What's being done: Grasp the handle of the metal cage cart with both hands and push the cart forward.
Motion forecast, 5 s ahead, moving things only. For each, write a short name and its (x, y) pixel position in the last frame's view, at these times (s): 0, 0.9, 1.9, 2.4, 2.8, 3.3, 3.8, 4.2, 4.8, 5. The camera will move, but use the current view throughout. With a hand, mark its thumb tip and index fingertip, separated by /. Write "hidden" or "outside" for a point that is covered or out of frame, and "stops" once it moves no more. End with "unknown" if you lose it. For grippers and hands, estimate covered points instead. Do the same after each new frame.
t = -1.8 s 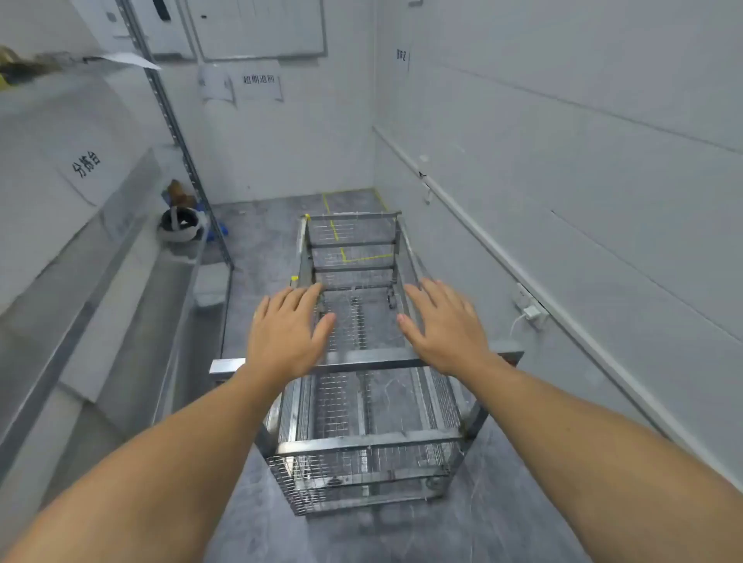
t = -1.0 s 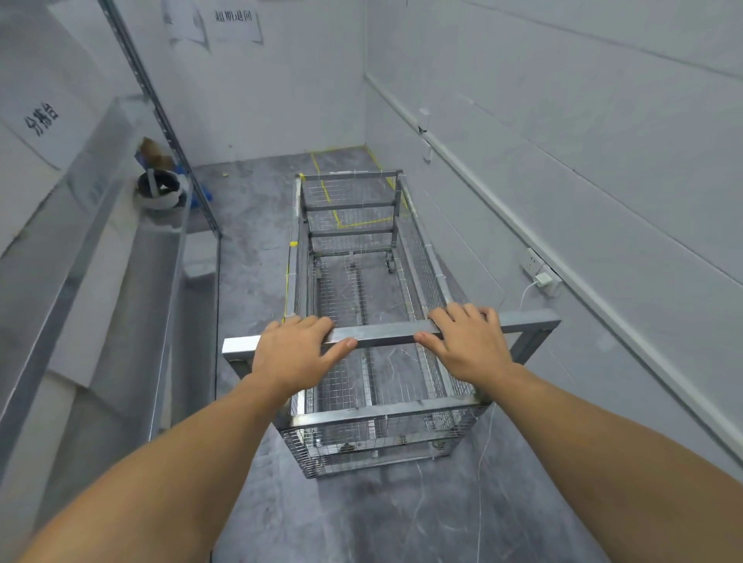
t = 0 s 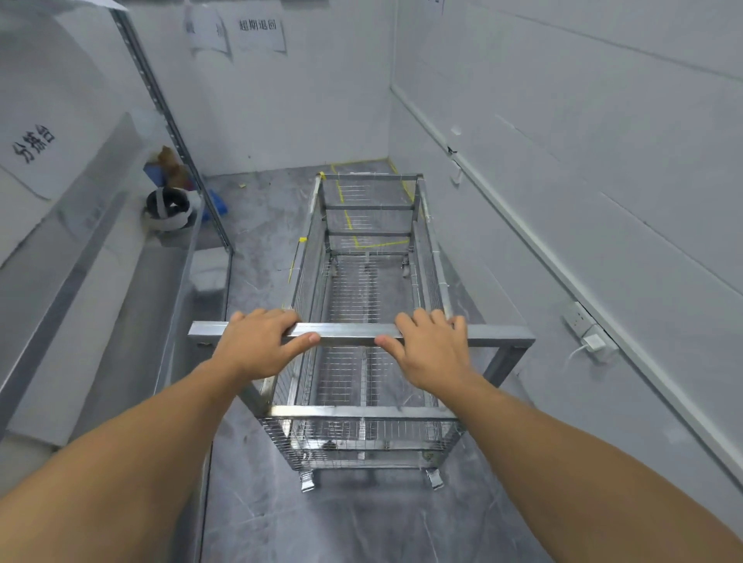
metal wire cage cart: (367, 322) (320, 205) (348, 127) (349, 102) (352, 93) (359, 85) (352, 75) (347, 70) (353, 69) (353, 70)
left hand: (316, 333)/(292, 335) (307, 210)/(290, 217) (335, 131)/(323, 140) (341, 105)/(331, 112) (342, 98)/(332, 106) (347, 88)/(336, 97) (342, 77)/(333, 86) (337, 73)/(329, 81) stops
right hand: (379, 334)/(399, 329) (352, 215)/(371, 223) (367, 134)/(379, 143) (369, 108)/(379, 118) (368, 101)/(378, 109) (372, 91)/(380, 99) (365, 82)/(374, 89) (359, 75)/(368, 83) stops

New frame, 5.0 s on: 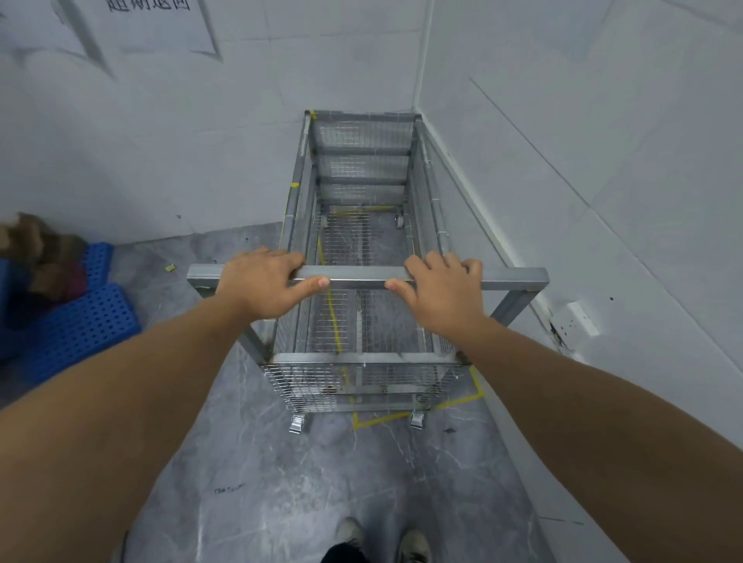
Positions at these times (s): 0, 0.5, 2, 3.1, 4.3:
metal wire cage cart: (365, 267) (363, 263) (362, 264) (313, 269) (324, 264)
left hand: (325, 279)/(293, 278) (324, 278)/(295, 274) (323, 279)/(294, 274) (281, 279)/(259, 272) (281, 278)/(258, 273)
right hand: (391, 277)/(412, 275) (392, 276)/(414, 274) (390, 278)/(416, 277) (318, 281)/(349, 276) (320, 280)/(350, 275)

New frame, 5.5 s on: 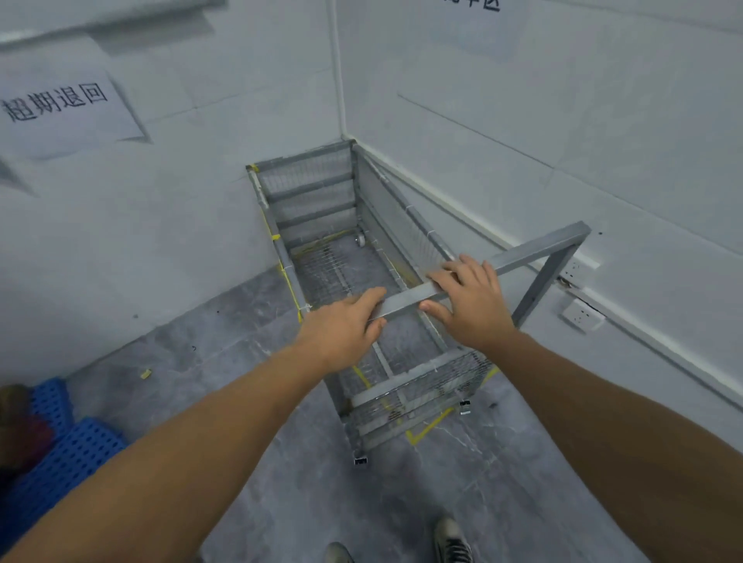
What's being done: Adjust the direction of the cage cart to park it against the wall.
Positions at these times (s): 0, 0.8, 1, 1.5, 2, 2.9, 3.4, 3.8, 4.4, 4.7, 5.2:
metal wire cage cart: (371, 296) (353, 289) (333, 284) (301, 263) (291, 254) (317, 245) (358, 234) (385, 224) (396, 219) stops
left hand: (383, 317)/(381, 294) (358, 327)/(367, 306) (357, 325)/(368, 302) (327, 345)/(354, 304) (316, 352)/(356, 309) (348, 341)/(391, 296) (414, 315)/(441, 274) (450, 287)/(467, 248) (466, 274)/(480, 238) stops
right hand: (422, 300)/(432, 277) (409, 288)/(463, 269) (412, 285)/(462, 267) (401, 286)/(452, 282) (404, 287)/(453, 289) (439, 269)/(487, 271) (484, 246)/(525, 246) (506, 227)/(540, 225) (514, 214)/(547, 210) stops

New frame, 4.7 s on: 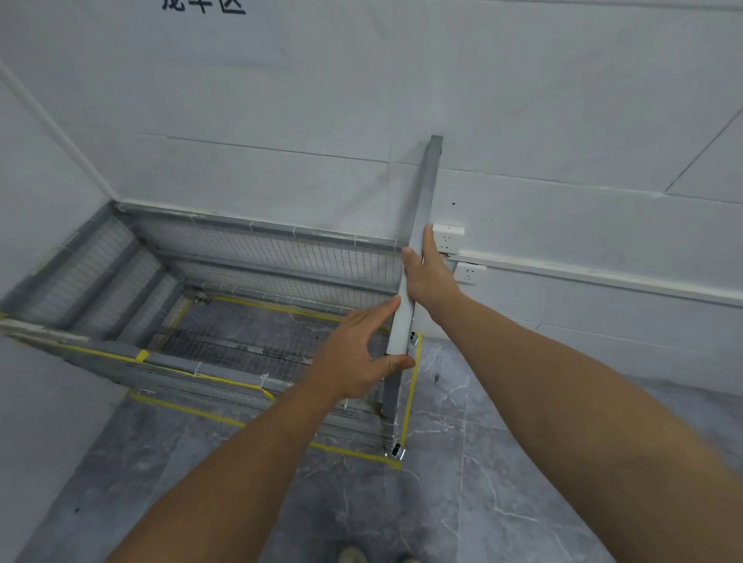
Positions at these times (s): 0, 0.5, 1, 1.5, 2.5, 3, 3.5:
metal wire cage cart: (276, 325) (283, 332) (371, 301) (390, 285) (406, 239) (400, 242) (436, 247)
left hand: (415, 356)/(396, 295) (419, 361)/(397, 300) (432, 288)/(406, 258) (420, 273)/(401, 256) (419, 255)/(398, 274) (417, 258)/(393, 280) (441, 252)/(402, 267)
right hand: (408, 245)/(430, 225) (409, 252)/(430, 230) (425, 248)/(416, 224) (430, 233)/(411, 219) (421, 223)/(411, 209) (418, 225)/(408, 210) (435, 214)/(409, 205)

